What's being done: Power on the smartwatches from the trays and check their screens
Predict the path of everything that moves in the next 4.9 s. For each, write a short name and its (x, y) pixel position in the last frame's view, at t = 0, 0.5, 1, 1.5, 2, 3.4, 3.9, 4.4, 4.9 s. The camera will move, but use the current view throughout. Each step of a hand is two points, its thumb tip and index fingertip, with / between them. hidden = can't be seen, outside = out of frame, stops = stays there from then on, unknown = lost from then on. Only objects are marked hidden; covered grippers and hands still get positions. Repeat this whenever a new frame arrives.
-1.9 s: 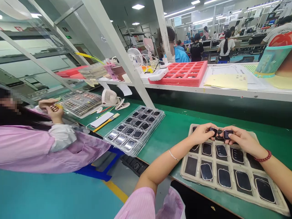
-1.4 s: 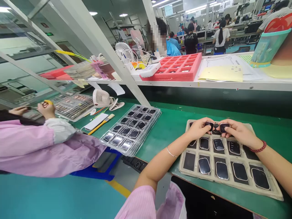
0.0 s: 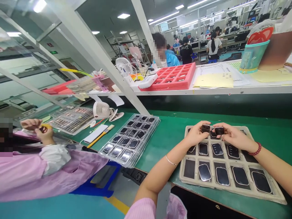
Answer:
square smartwatch with black screen: (206, 128) (204, 128) (206, 126) (209, 130) (209, 130) (199, 135) (189, 168) stops
square smartwatch with black screen: (219, 131) (221, 130) (221, 126) (216, 133) (216, 132) (223, 127) (223, 129) (224, 128) (224, 125)
square smartwatch with silver rim: (204, 172) (204, 172) (204, 172) (204, 172) (204, 172) (204, 172) (204, 172) (208, 183) (204, 179)
left hand: (210, 134)/(211, 125) (205, 136)/(209, 124) (209, 129)/(208, 120) (215, 138)/(213, 124) (214, 137)/(213, 124) (200, 136)/(203, 133) (196, 172)/(197, 163) (212, 189)/(208, 184) (206, 180)/(205, 175)
right hand: (220, 136)/(213, 128) (222, 135)/(214, 127) (221, 129)/(215, 120) (218, 135)/(213, 129) (218, 135)/(213, 129) (224, 128)/(218, 122) (224, 130)/(217, 125) (226, 130)/(216, 123) (225, 126)/(218, 121)

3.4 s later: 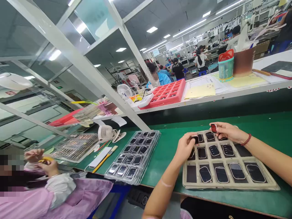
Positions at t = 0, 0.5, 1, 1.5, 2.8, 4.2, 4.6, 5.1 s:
square smartwatch with black screen: (195, 140) (191, 173) stops
square smartwatch with black screen: (214, 128) (213, 130) (213, 130) (214, 127) (243, 150) stops
square smartwatch with silver rim: (205, 174) (205, 174) (207, 181) (204, 180) (197, 153) (202, 131) stops
square smartwatch with silver rim: (221, 174) (221, 174) (221, 174) (221, 174) (224, 175) (214, 128) (215, 130) (217, 132)
left hand: (195, 141)/(197, 137) (197, 174)/(196, 166) (210, 185)/(206, 182) (204, 178)/(204, 175) (202, 156)/(203, 147) (200, 132)/(203, 123) (200, 130)/(202, 124) (201, 131)/(204, 127)
right hand: (214, 129)/(209, 125) (214, 131)/(208, 128) (215, 131)/(207, 127) (214, 127)/(209, 124) (222, 175)/(223, 172) (215, 128)/(210, 124) (214, 133)/(210, 126) (213, 129)/(211, 129)

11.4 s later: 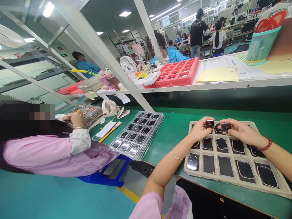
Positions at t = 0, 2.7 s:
square smartwatch with silver rim: (210, 124) (218, 128)
left hand: (213, 130)/(214, 121) (219, 133)/(217, 120)

